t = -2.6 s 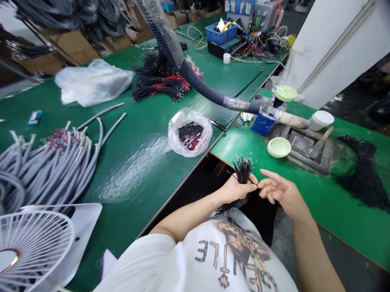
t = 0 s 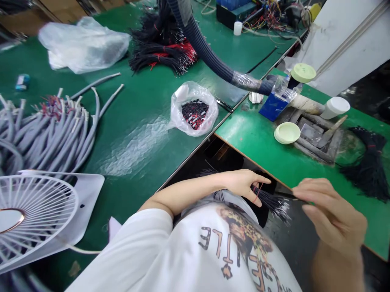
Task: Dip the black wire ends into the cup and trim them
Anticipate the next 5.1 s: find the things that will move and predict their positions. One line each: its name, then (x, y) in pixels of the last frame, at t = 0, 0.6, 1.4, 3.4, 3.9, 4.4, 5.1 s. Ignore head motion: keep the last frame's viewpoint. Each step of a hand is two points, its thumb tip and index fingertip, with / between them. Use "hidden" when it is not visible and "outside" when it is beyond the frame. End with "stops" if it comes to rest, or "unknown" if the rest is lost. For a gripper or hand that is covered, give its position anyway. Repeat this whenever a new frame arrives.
black wire bundle: (259, 195) (253, 184) (267, 179) (149, 44) (152, 45) (157, 55) (157, 55)
black wire bundle: (369, 161) (369, 161) (369, 161) (369, 161) (369, 161) (369, 161) (360, 159)
left hand: (263, 209)/(273, 187) (259, 195)/(256, 192) (273, 192)/(271, 191) (166, 48)/(162, 41) (160, 49)/(161, 46) (205, 95)/(215, 85) (266, 185)/(270, 185)
right hand: (297, 204)/(289, 192) (269, 205)/(284, 206) (282, 164)/(274, 172) unknown

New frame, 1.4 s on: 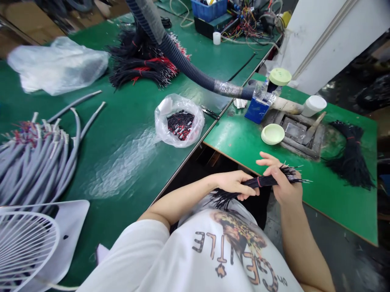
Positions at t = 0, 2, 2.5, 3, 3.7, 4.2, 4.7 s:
black wire bundle: (256, 182) (128, 60) (130, 61) (137, 71) stops
black wire bundle: (349, 152) (349, 152) (349, 152) (349, 152) (344, 150) (371, 188) (271, 163)
left hand: (262, 195)/(261, 193) (146, 62)/(141, 56) (139, 64)/(140, 61) (184, 109)/(193, 98) (257, 188)/(261, 187) (317, 185)/(322, 169) (276, 139)/(283, 149)

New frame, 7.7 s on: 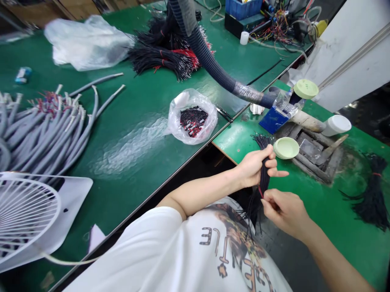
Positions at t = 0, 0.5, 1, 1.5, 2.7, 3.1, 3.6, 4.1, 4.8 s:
black wire bundle: (262, 178) (223, 120) (251, 181) (239, 167) (202, 154) (193, 148) (195, 148) (216, 160) (240, 175)
red rubber band: (260, 192) (269, 245) (269, 189) (264, 178) (230, 101) (219, 104) stops
left hand: (273, 142)/(271, 158) (214, 74)/(220, 94) (276, 196)/(271, 190) (263, 172)/(254, 172) (220, 149)/(220, 153) (209, 143)/(211, 132) (210, 144)/(212, 134) (230, 156)/(236, 163) (255, 171)/(255, 188)
right hand: (266, 198)/(270, 208) (273, 238)/(274, 247) (270, 189)/(272, 194) (273, 178)/(271, 185) (229, 102)/(228, 102) (224, 116)/(228, 112) (227, 115)/(226, 112) (232, 143)/(232, 149) (257, 171)/(255, 175)

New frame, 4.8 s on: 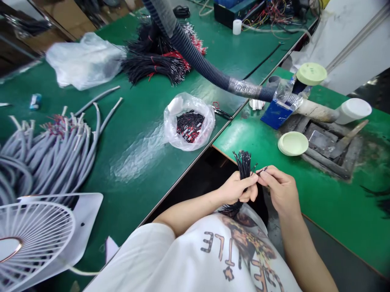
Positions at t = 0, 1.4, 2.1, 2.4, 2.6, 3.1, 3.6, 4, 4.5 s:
black wire bundle: (243, 180) (209, 190) (190, 137) (206, 120) (195, 122) (194, 122) (213, 162) (224, 160) (208, 164)
single black wire: (259, 171) hidden (132, 147) stops
left hand: (258, 175)/(260, 193) (227, 165)/(225, 177) (202, 134)/(210, 132) (213, 126)/(207, 120) (203, 119)/(202, 119) (204, 118)/(201, 114) (224, 157)/(233, 164) (236, 161)/(241, 169) (229, 172)/(228, 177)

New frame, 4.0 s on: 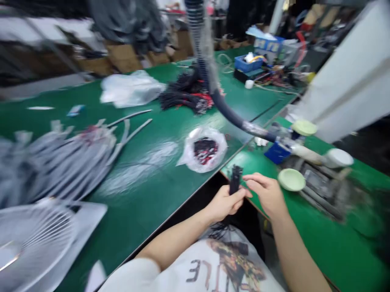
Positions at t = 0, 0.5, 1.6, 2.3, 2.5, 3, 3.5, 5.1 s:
black wire bundle: (233, 188) (217, 190) (207, 189) (216, 192) (216, 193) (216, 193) (217, 193) (187, 194)
left hand: (244, 190)/(246, 198) (236, 200)/(232, 205) (217, 186)/(224, 196) (228, 189)/(237, 199) (231, 192)/(237, 199) (229, 189)/(237, 198) (230, 191)/(236, 199) (196, 186)/(206, 194)
right hand: (244, 181)/(240, 181) (241, 201)/(239, 202) (224, 183)/(226, 180) (230, 186)/(234, 193) (231, 187)/(234, 193) (233, 190)/(234, 187) (235, 187)/(235, 189) (203, 140)/(199, 140)

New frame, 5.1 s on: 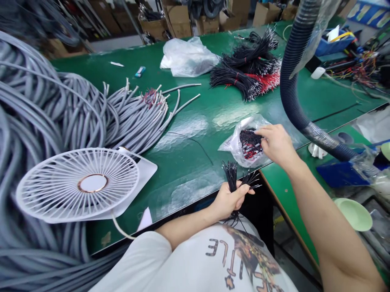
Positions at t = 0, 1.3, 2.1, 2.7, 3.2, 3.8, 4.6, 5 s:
black wire bundle: (233, 187) (260, 199) (252, 193) (247, 191) (240, 184) (229, 188) (239, 193) (250, 200)
single black wire: hidden hidden hidden hidden (257, 177) (215, 100) (181, 143) (181, 143)
left hand: (248, 185)/(251, 194) (278, 205)/(266, 223) (268, 199)/(261, 213) (262, 193)/(252, 210) (256, 186)/(249, 202) (241, 187)/(238, 206) (255, 198)/(245, 215) (266, 214)/(253, 226)
right hand: (266, 137)/(260, 134) (279, 197)/(279, 183) (269, 190)/(270, 193) (272, 177)/(276, 182) (258, 176)/(262, 181) (224, 31)/(218, 55) (257, 188)/(253, 176) (264, 202)/(266, 206)

